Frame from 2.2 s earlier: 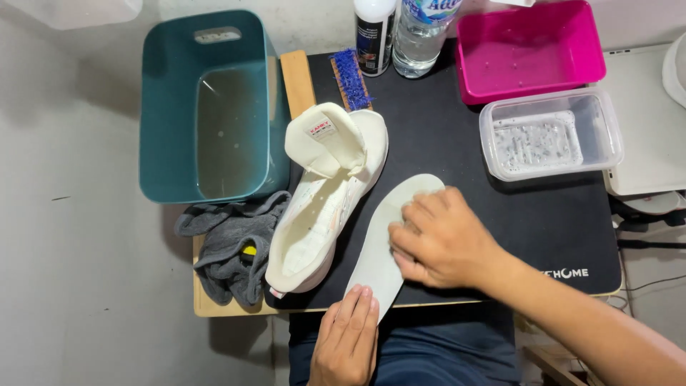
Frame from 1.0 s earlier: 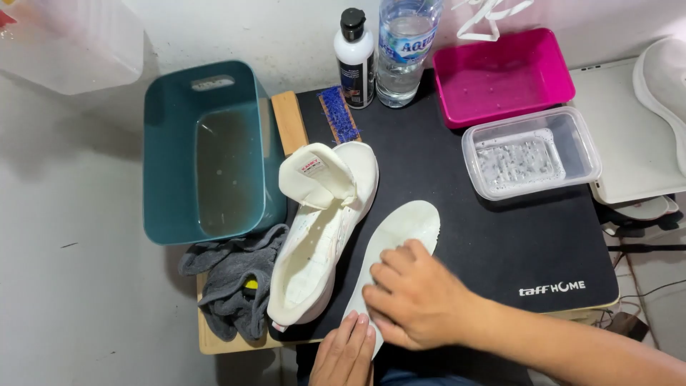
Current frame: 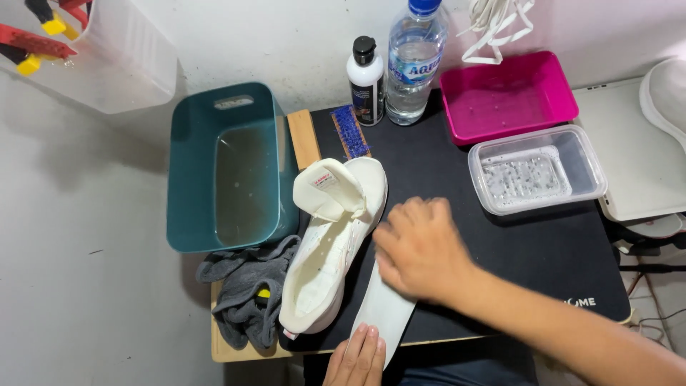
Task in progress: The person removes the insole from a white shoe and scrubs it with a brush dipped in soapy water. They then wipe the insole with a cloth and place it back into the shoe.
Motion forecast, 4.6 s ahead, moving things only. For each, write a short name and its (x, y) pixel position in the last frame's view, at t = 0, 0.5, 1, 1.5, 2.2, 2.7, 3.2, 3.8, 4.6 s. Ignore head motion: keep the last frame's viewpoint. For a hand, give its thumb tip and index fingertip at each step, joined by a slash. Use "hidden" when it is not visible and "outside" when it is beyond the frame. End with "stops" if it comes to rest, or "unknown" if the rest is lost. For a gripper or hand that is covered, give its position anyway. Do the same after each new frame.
white insole with red logo: (389, 301) (389, 288) (393, 290) (390, 282) (387, 280) (391, 286) (393, 284) (387, 290) (379, 295)
left hand: (376, 349)/(385, 339) (376, 350)/(382, 341) (377, 349)/(385, 338) (381, 341)/(386, 338) (381, 341)/(384, 336) (378, 351)/(383, 339) (377, 346)/(385, 336) (380, 350)/(382, 340) (375, 353)/(377, 325)
right hand: (382, 257)/(393, 248) (373, 326)/(384, 308) (393, 249)/(407, 243) (382, 325)/(399, 316) (380, 293)/(399, 293) (374, 306)/(388, 296) (385, 241)/(399, 233) (379, 319)/(393, 307) (390, 354)/(411, 335)

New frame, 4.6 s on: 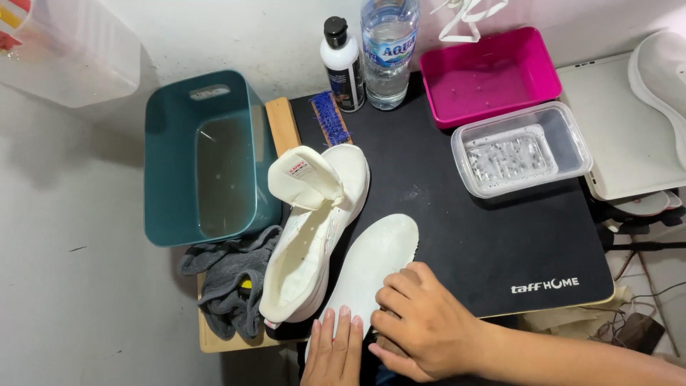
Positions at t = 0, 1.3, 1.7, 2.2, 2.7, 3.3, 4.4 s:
left hand: (357, 343)/(360, 315) (361, 341)/(360, 325) (357, 337)/(358, 320) (349, 341)/(357, 319) (353, 348)/(357, 323) (345, 346)/(355, 328) (336, 350)/(353, 333)
right hand: (369, 343)/(390, 324) (358, 334)/(366, 317) (363, 323)/(370, 306) (374, 256)/(387, 245) (348, 306)/(364, 294) (371, 253)/(388, 249) (353, 242)/(371, 237)

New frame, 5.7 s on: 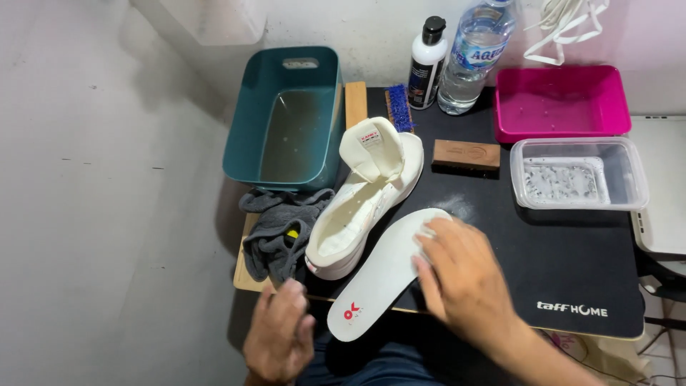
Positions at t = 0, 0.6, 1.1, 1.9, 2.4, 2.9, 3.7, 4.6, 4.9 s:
white insole with red logo: (386, 273) (380, 278) (360, 275) (360, 275) (360, 275) (360, 275) (389, 257) (398, 258) (401, 261)
dark gray cloth: (277, 225) (271, 231) (254, 259) (262, 273) (242, 270) (269, 230) (271, 236) stops
yellow and gray cloth: (293, 235) (287, 250) (282, 266) (325, 278) (358, 287) (460, 265) (440, 204) (385, 251) (408, 241)
left hand: (315, 320)/(306, 298) (256, 260)/(240, 239) (224, 288)/(203, 243) (204, 260)/(242, 243) (212, 266)/(226, 289) (276, 262)/(257, 243) (353, 306)/(333, 285) (360, 301)/(360, 283) (359, 299)/(361, 282)
right hand: (415, 257)/(416, 236) (323, 384)/(321, 366) (247, 328)/(252, 235) (268, 295)/(240, 242) (349, 280)/(342, 253) (478, 273)/(462, 235) (427, 218)/(430, 211) (393, 252)/(392, 249) (413, 245)/(410, 242)

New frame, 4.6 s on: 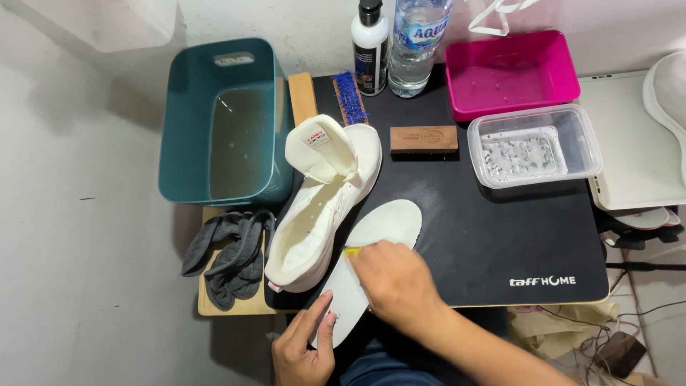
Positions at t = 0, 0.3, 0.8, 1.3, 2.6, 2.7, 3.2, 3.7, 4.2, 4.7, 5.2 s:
white insole with red logo: (360, 270) (364, 272) (371, 267) (379, 263) (378, 279) (386, 279) (462, 264) (442, 278) (446, 275) (447, 271) (438, 267)
yellow and gray cloth: (353, 253) (377, 240) (354, 278) (377, 262) (422, 200) (444, 224) (503, 343) (554, 277) (526, 281) (471, 260) (464, 270)
left hand: (332, 313)/(329, 293) (331, 311)/(331, 292) (334, 314)/(334, 295) (335, 314)/(333, 295) (342, 326)/(338, 321) (348, 329)/(350, 327) (436, 341)/(411, 303) (373, 287)/(383, 315) (427, 310)/(425, 263) (450, 298)/(435, 246) (445, 293)/(430, 244)
right hand: (359, 257)/(358, 253) (378, 248)/(375, 244) (371, 286)/(371, 287) (339, 286)/(346, 288) (429, 210)/(429, 207) (443, 223)/(443, 225) (467, 334)/(456, 333) (532, 292)/(534, 274) (517, 287)/(531, 257) (478, 271)/(470, 251) (461, 278)/(449, 261)

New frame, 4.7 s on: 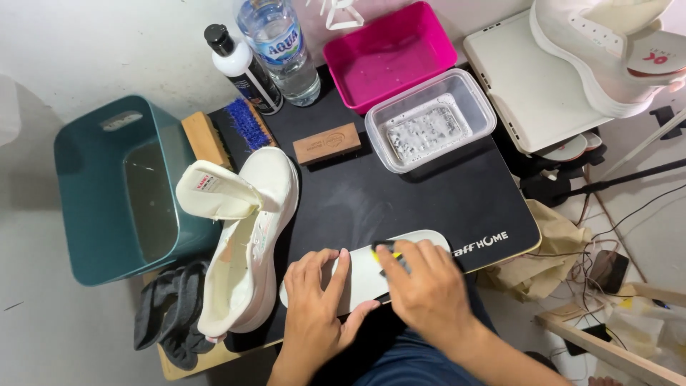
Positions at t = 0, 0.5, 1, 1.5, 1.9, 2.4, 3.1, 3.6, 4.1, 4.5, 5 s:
white insole with red logo: (364, 274) (361, 273) (370, 269) (365, 261) (356, 259) (352, 262) (365, 276) (369, 280) stops
yellow and gray cloth: (386, 255) (378, 269) (464, 243) (455, 265) (457, 252) (451, 255) (427, 263) (396, 255) (369, 248) stops
left hand: (375, 300)/(346, 254) (369, 296)/(342, 253) (376, 295)/(345, 254) (357, 292)/(351, 261) (350, 289)/(357, 274) (380, 272)/(388, 244) (392, 292)/(391, 253) (209, 279)/(183, 262) (177, 269)/(187, 287) (175, 269)/(189, 284) (194, 272)/(199, 272)
right hand: (396, 264)/(382, 247) (376, 278)/(364, 264) (467, 243)/(459, 229) (450, 252)/(444, 232) (436, 244)/(438, 219) (446, 239)/(440, 216) (423, 255)/(428, 242) unknown

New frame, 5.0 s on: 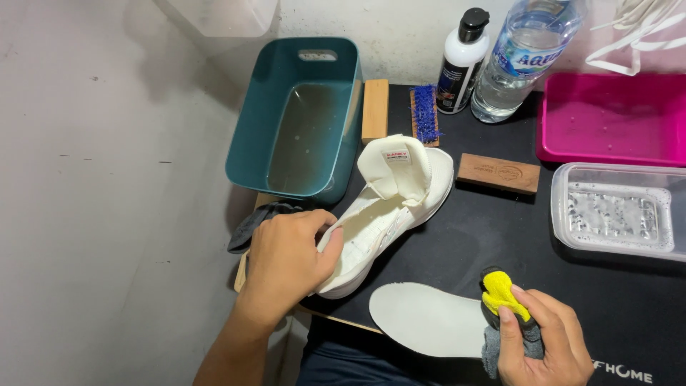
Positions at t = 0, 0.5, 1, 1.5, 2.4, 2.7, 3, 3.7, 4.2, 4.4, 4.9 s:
yellow and gray cloth: (506, 307) (508, 308) (508, 309) (506, 307) (505, 311) (507, 311) (507, 312) (507, 311) (505, 308) (514, 300) (471, 247)
left hand: (337, 229)/(335, 230) (360, 211)/(386, 137) (386, 229)/(393, 214) (351, 243)/(389, 203) (365, 250)/(374, 227) (372, 248)/(374, 230) (409, 254)/(366, 262) (387, 273)/(392, 227) (359, 277)/(345, 254) (371, 280)/(328, 231) (370, 270)/(333, 278)
right hand: (506, 300)/(514, 292) (510, 308)/(518, 296) (508, 309)/(519, 296) (508, 309)/(515, 296) (506, 314)/(517, 300) (508, 315)/(517, 301) (507, 315)/(519, 302) (505, 316)/(518, 300) (506, 312)/(514, 296) (518, 299)/(518, 285) (476, 255)/(475, 223)

